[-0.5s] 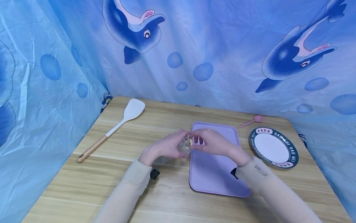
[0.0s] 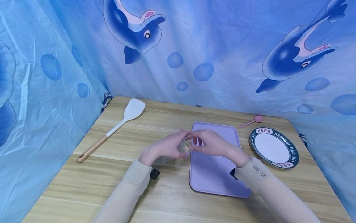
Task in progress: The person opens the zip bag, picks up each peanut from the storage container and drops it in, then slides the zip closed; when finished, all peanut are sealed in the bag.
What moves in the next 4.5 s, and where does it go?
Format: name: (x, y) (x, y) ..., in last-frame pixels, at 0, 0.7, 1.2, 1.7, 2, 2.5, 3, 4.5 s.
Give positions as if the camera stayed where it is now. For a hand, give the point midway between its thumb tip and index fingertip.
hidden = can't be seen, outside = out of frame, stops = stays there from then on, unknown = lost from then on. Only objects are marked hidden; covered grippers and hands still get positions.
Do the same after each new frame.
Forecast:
left hand: (188, 146) (187, 146) (187, 145) (188, 141) (187, 139) (188, 140) (187, 139) (182, 138)
right hand: (186, 146) (187, 146) (190, 143) (193, 145) (189, 150) (186, 152) (187, 150) (189, 137)

